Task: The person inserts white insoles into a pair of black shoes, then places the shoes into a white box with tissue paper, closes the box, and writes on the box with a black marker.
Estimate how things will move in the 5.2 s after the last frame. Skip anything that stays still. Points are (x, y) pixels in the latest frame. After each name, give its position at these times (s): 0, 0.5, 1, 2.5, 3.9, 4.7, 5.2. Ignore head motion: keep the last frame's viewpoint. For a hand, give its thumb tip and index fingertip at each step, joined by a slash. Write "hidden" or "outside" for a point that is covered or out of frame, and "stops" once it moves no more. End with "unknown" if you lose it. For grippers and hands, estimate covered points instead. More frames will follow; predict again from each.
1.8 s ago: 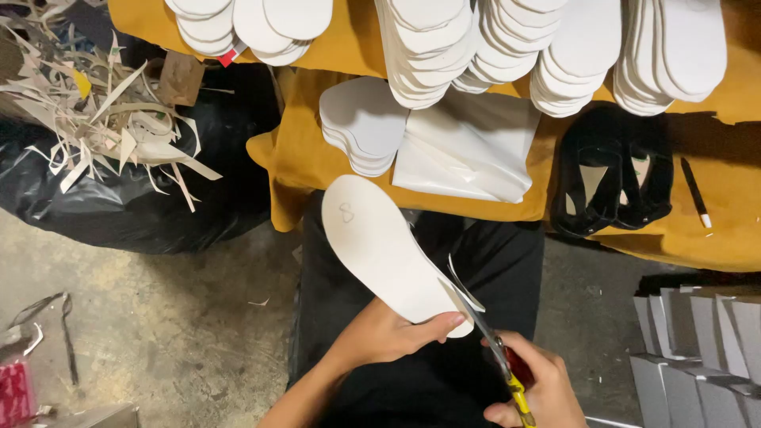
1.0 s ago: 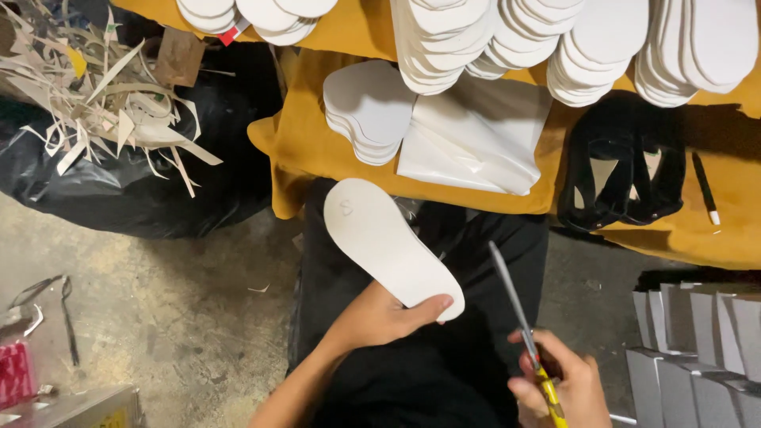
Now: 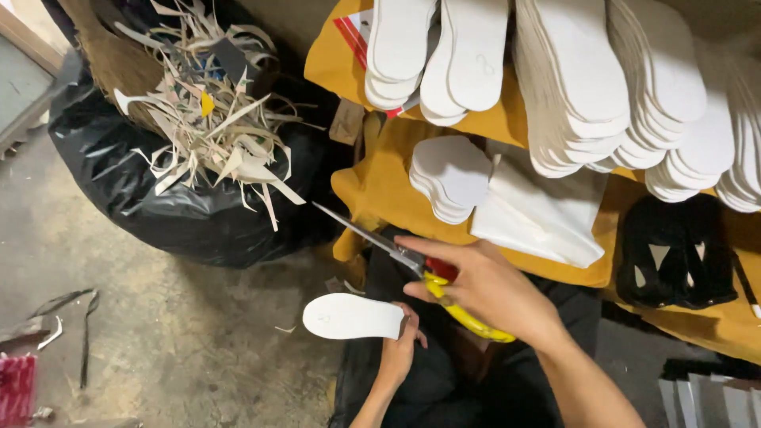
white and beige insole: (354, 317) (352, 316) (321, 331) (714, 405) hidden hidden (560, 365)
scissors with yellow and red handles: (426, 271) (384, 159) (395, 183) (408, 184) stops
black shoe: (706, 252) (706, 252) (706, 252) (618, 353) (531, 332) (520, 328) (507, 331)
left hand: (414, 315)/(409, 316) (414, 319)/(409, 316) (357, 345)/(365, 348) (660, 353)/(640, 307) (568, 343)/(602, 321) (556, 334)/(589, 317) (541, 325)/(577, 306)
right hand: (407, 289)/(394, 243) (376, 196)/(387, 161) (397, 183)/(412, 169) outside/(721, 400) (565, 384)/(570, 367) (554, 378)/(560, 343) (545, 385)/(582, 357)

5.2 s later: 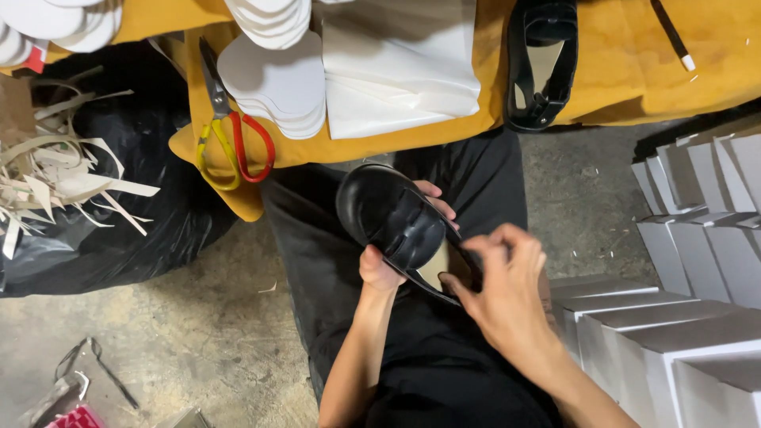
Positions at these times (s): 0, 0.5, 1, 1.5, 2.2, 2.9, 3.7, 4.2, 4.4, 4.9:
white and beige insole: (435, 266) (441, 271) (447, 275) (452, 279) (518, 258) (468, 259) (463, 281) (458, 284) (457, 283) (445, 280)
black shoe: (407, 234) (414, 262) (402, 261) (414, 253) (515, 225) (455, 237) (450, 257) (447, 258) (452, 254) (443, 253)
black shoe: (541, 59) (541, 59) (541, 59) (541, 59) (541, 59) (540, 52) (542, 52) (560, 37) (539, 44) (516, 50)
left hand: (371, 252)/(431, 195) (390, 309)/(398, 198) (373, 300)/(390, 201) (391, 260)/(425, 221) (454, 173)/(542, 200) (408, 195)/(476, 215) (402, 211)/(467, 228) (400, 213)/(465, 227) (411, 211)/(472, 228) (406, 214)/(467, 231)
right hand: (446, 280)/(469, 239) (476, 282)/(456, 268) (444, 297)/(458, 277) (451, 292)/(458, 236) (592, 161)/(573, 116) (560, 71)/(550, 30) (551, 3)/outside (595, 10)/outside (584, 41)/(551, 46) (516, 31)/(521, 30)

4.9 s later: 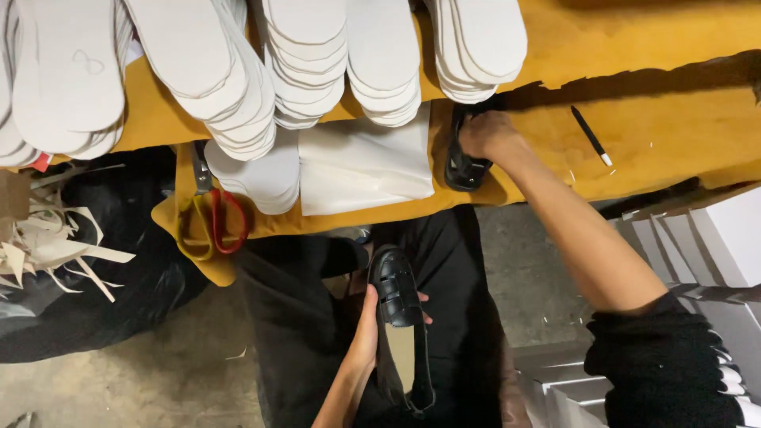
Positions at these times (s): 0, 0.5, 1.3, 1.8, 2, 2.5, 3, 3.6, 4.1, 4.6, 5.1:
white and beige insole: (401, 351) (407, 327) (530, 138) (530, 138) (530, 138) (530, 138) (530, 138) (530, 138) (530, 138) hidden hidden
black shoe: (400, 323) (404, 301) (534, 136) stops
white toe-shaped card insert: (256, 166) (256, 166) (256, 166) (248, 163) (351, 218) (383, 248) (381, 243) (387, 243) (552, 161) (566, 129) (559, 133)
left hand: (369, 285)/(426, 301) (360, 270)/(409, 252) (282, 222)/(275, 203) (257, 202)/(265, 190) (361, 291)/(374, 266) (358, 298)/(333, 261) (351, 288)/(329, 264) (377, 287)/(356, 275) (560, 201)/(531, 181) (557, 155)/(544, 164) (550, 156)/(540, 149)
right hand: (467, 129)/(472, 127) (453, 268)/(479, 200) (544, 125)/(568, 118) (440, 256)/(435, 234) (385, 250)/(377, 223) (400, 296)/(426, 229) (411, 277)/(428, 231) (414, 274)/(418, 240) (586, 175)/(581, 162) (588, 134)/(576, 128) (584, 140)/(568, 133)

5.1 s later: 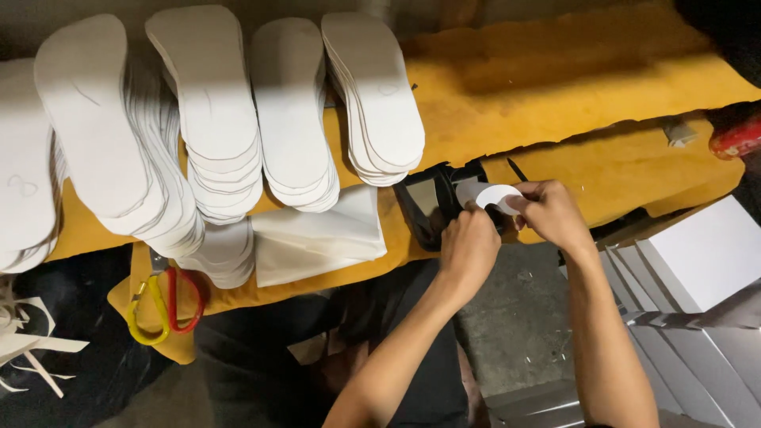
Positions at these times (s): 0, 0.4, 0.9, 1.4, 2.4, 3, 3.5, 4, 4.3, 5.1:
white and beige insole: hidden hidden hidden hidden outside (268, 420) (262, 424) (265, 419) (259, 414) outside
black shoe: (479, 190) (479, 190) (482, 176) (409, 315) (249, 402) (263, 393) (257, 397) (258, 395) (253, 390) (291, 404)
white toe-shaped card insert: (492, 196) (489, 192) (484, 181) (408, 344) (238, 417) (257, 399) (251, 400) (253, 394) (250, 389) (289, 422)
left hand: (481, 223)/(474, 215) (477, 215)/(476, 214) (483, 200)/(470, 192) (413, 370)/(376, 327) outside/(239, 427) (256, 418)/(247, 405) outside/(245, 417) (255, 415)/(246, 413) (249, 401)/(238, 404) outside/(254, 399)
right hand: (511, 204)/(498, 198) (510, 198)/(510, 196) (500, 198)/(497, 193) (434, 346)/(433, 318) (268, 414)/(269, 400) (259, 400)/(281, 381) (263, 394)/(279, 375) (270, 390)/(283, 389) (264, 393)/(279, 378) (317, 409)/(317, 379)

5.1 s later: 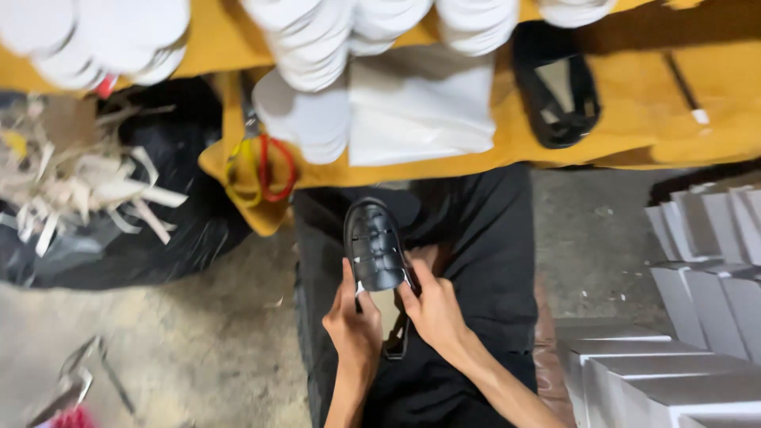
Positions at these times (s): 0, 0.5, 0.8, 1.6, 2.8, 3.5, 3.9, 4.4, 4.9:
white and beige insole: (386, 309) (654, 111) (647, 108) (625, 98) stops
black shoe: (379, 273) (660, 99) (630, 90) stops
white toe-shaped card insert: (380, 287) (674, 81) (643, 72) (638, 76) stops
white toe-shaped card insert: (302, 111) (302, 111) (302, 111) (298, 109) (351, 142) (462, 210) (471, 203) (504, 211) (489, 208)
left hand: (354, 296)/(343, 264) (424, 278)/(417, 243) (414, 277)/(409, 254) (303, 147)/(294, 117) (390, 202)/(393, 192) (437, 258)/(398, 219) (442, 248)/(425, 222) (470, 223)/(456, 239) (465, 240)/(459, 207)
right hand: (402, 283)/(402, 257) (678, 94)/(695, 101) (649, 56)/(657, 35) (504, 142)/(517, 114) (414, 218)/(405, 190) (479, 257)/(527, 192) (496, 244)/(522, 193) (513, 254)/(540, 184) (512, 256)/(531, 191)

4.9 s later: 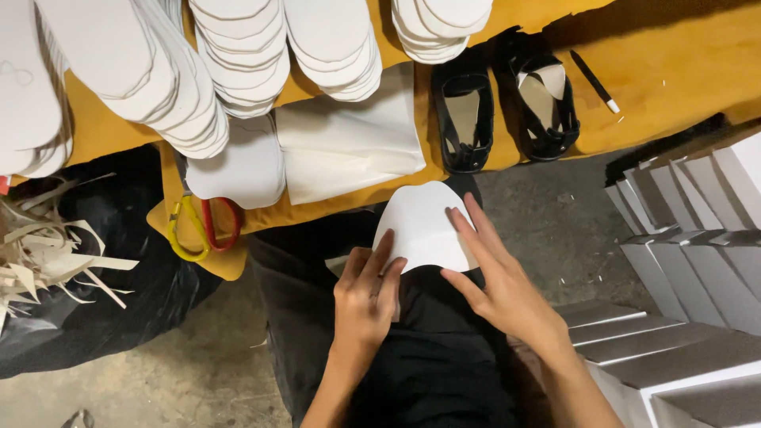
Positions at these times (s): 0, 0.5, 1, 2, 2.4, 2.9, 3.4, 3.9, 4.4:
white toe-shaped card insert: (424, 227) (404, 255) (400, 272) (377, 284) (380, 281) (386, 270) (427, 219) (477, 110) (471, 100)
left hand: (400, 265)/(389, 234) (356, 275)/(366, 255) (367, 312)/(365, 282) (346, 304)/(341, 291) (349, 309)/(344, 299) (369, 306)/(359, 287) (409, 269)/(399, 246) (455, 123)/(454, 116) (464, 134)/(448, 113)
right hand: (444, 275)/(450, 210) (433, 288)/(425, 240) (471, 287)/(415, 264) (395, 314)/(391, 269) (404, 329)/(404, 261) (420, 289)/(412, 253) (465, 252)/(465, 217) (496, 114)/(498, 114) (490, 105)/(495, 97)

